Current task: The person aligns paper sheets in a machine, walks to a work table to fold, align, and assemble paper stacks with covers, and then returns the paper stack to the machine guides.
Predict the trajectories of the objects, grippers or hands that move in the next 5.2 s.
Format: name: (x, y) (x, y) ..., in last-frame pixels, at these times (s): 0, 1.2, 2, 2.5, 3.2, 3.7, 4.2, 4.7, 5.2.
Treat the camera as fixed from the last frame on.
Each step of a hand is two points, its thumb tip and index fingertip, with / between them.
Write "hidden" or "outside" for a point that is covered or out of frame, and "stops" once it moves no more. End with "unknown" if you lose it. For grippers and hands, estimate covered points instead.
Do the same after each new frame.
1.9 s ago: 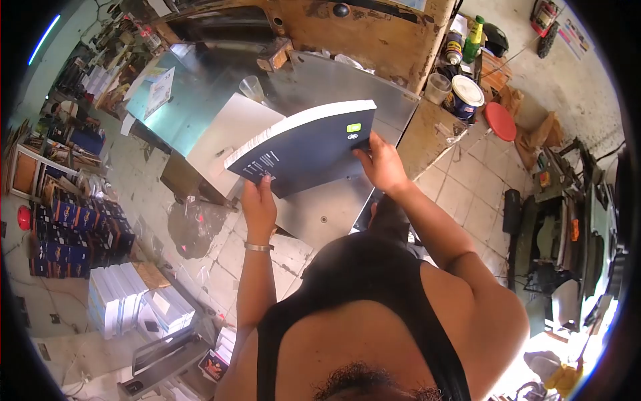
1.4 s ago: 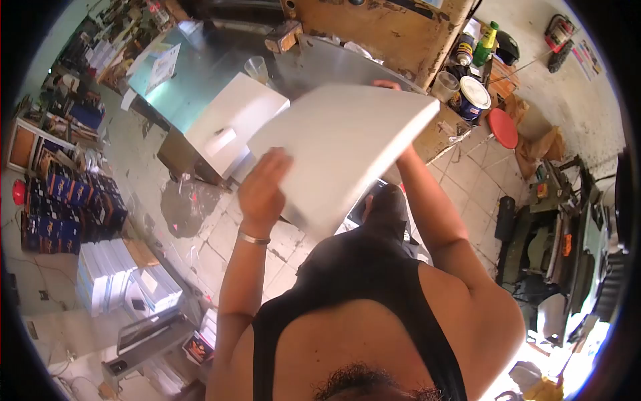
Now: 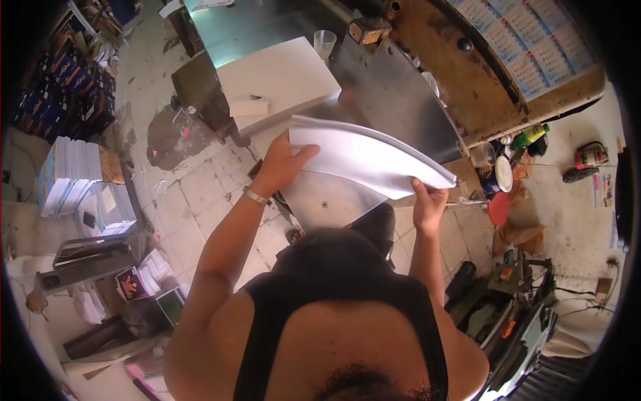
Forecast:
stack of white sheets printed dark blue on one side: (366, 160) (343, 183) (355, 160) (351, 164) (328, 172) (320, 154) (340, 129) (334, 151) (359, 151)
left hand: (316, 150)/(313, 134) (311, 155)/(307, 134) (282, 151)/(287, 137) (300, 159)/(298, 145) (304, 165)/(297, 145) (293, 177)/(266, 151) (287, 141)/(281, 128) (300, 123)/(304, 116) (328, 137)/(320, 125)
right hand: (411, 180)/(421, 166) (384, 170)/(392, 147) (427, 181)/(428, 168) (401, 174)/(409, 161) (352, 162)/(347, 143) (366, 160)/(372, 142) (373, 141)/(382, 131) (377, 141)/(373, 130) (391, 157)/(400, 147)

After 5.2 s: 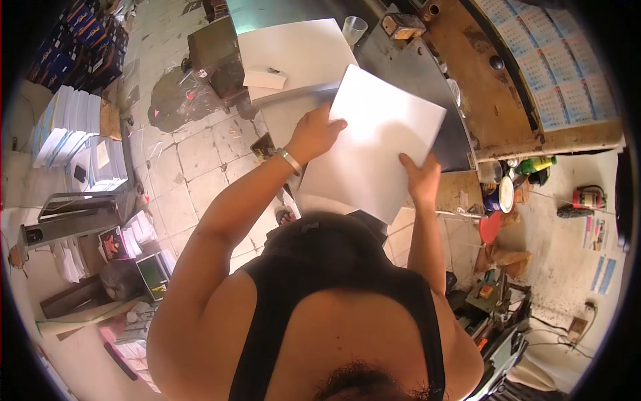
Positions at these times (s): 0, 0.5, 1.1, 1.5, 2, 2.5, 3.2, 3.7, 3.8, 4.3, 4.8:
stack of white sheets printed dark blue on one side: (373, 142) (403, 124) (391, 120) (390, 122) (383, 125) (382, 126) (363, 151) (356, 157) (358, 156) (357, 163) (364, 191)
left hand: (344, 122)/(338, 108) (346, 122)/(339, 103) (324, 121)/(316, 99) (320, 120)/(319, 101) (319, 124)/(315, 104) (320, 126)/(319, 109) (322, 141)/(324, 130) (318, 143)/(317, 136) (321, 141)/(320, 134) (319, 143)/(319, 138) (324, 158)/(325, 156)
right hand: (403, 155)/(413, 147) (415, 157)/(423, 150) (403, 158)/(413, 152) (402, 158)/(415, 150) (399, 155)/(414, 149) (398, 160)/(410, 155) (388, 177)/(394, 169) (382, 179)/(383, 171) (383, 175)/(384, 170) (380, 189)/(384, 178) (380, 231)/(375, 223)

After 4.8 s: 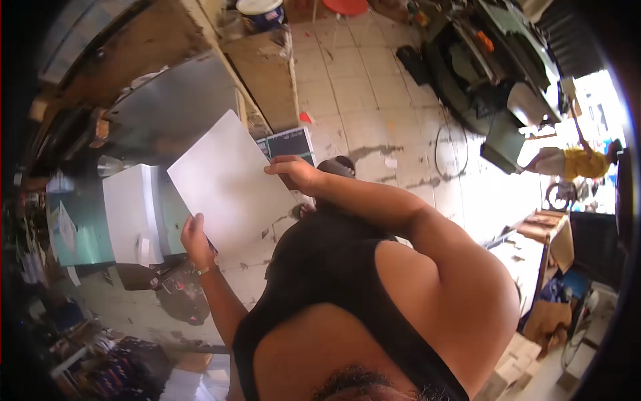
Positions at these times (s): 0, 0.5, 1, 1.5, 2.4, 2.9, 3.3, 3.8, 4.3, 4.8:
stack of white sheets printed dark blue on one side: (230, 180) (277, 165) (359, 145) (396, 88) outside outside outside outside stops
left hand: (200, 214)/(202, 210) (242, 197)/(242, 191) (319, 151)/(318, 146) (367, 82)/(367, 81) outside outside outside outside outside (450, 4)/(456, 3)
right hand: (266, 172)/(264, 172) (327, 186)/(325, 166) (400, 179)/(402, 160) (418, 113)/(420, 104) outside outside (455, 2)/(459, 6) (461, 4)/(467, 9) stops

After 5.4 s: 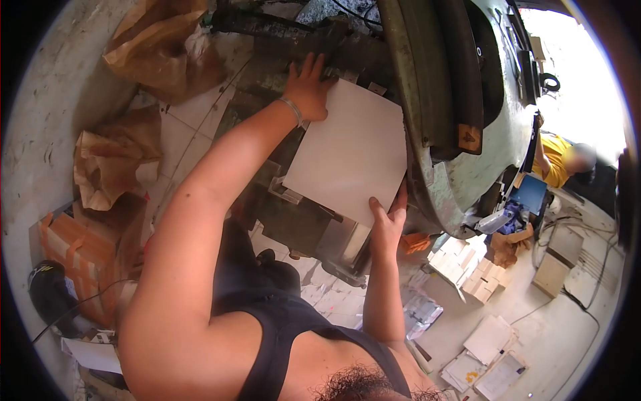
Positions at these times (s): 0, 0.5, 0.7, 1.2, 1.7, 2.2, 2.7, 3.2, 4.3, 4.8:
left hand: (318, 109)/(332, 77) (313, 156)/(354, 133) (296, 173)/(338, 158) (297, 176)/(338, 158) (296, 183)/(336, 158) (331, 112)/(343, 85) (326, 112)/(340, 86) (333, 104)/(339, 87) (295, 170)/(326, 154) (300, 167)/(325, 151)
right hand: (374, 199)/(397, 177) (366, 192)/(394, 173) (372, 191)/(395, 175) (362, 190)/(400, 173) (359, 190)/(398, 170) (362, 191)/(396, 172) (362, 187)/(397, 173) (368, 194)/(396, 183) (345, 233)/(388, 231) (254, 276)/(277, 269)

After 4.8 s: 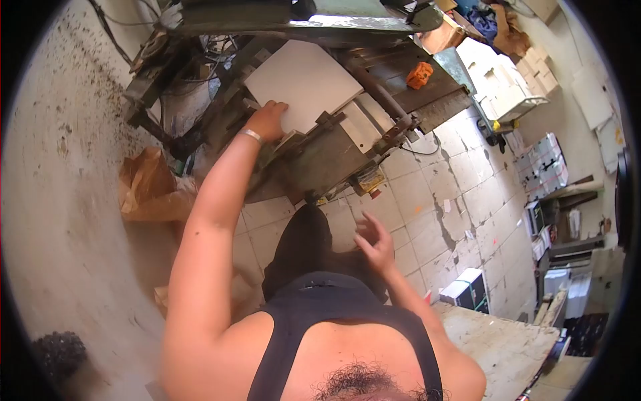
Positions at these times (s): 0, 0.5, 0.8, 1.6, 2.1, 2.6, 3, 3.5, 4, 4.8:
stack of white sheets printed dark blue on one side: (303, 84) (300, 84) (299, 85) (291, 86) (291, 87) (290, 86) (292, 87) (295, 88) (287, 89) (288, 92)
left hand: (286, 133)/(285, 108) (285, 132)/(285, 106) (288, 136)/(282, 107) (288, 145)/(277, 108) (288, 146)/(277, 108) (289, 141)/(279, 110) (212, 101)/(214, 104) (220, 100)/(221, 109) (281, 131)/(276, 114) (289, 140)/(284, 117)
right hand: (355, 239)/(365, 212) (357, 245)/(366, 226) (327, 186)/(326, 159) (267, 95)/(253, 82) stops

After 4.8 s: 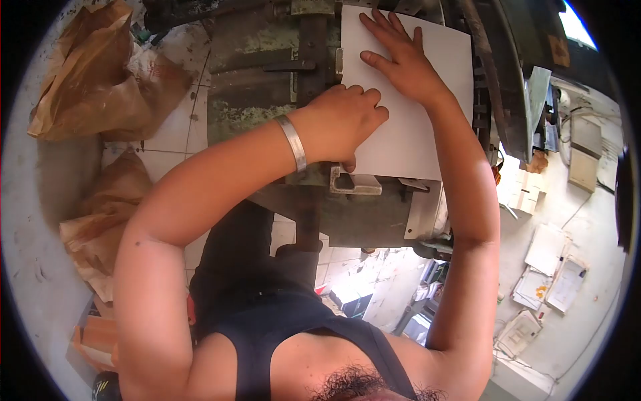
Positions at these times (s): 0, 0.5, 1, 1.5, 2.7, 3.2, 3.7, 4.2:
stack of white sheets printed dark blue on one side: (404, 98) (405, 99) (407, 94) (405, 94) hidden (404, 92) (406, 91) (426, 101)
left hand: (346, 157)/(368, 126) (345, 159)/(367, 128) (345, 159)/(367, 128) (370, 149)/(380, 121) outside (283, 0)/(275, 0) outside/(278, 1) (175, 188)/(175, 180)
right hand: (363, 55)/(362, 17) (357, 61)/(358, 19) (351, 53)/(356, 15) (349, 52)/(351, 15) unknown

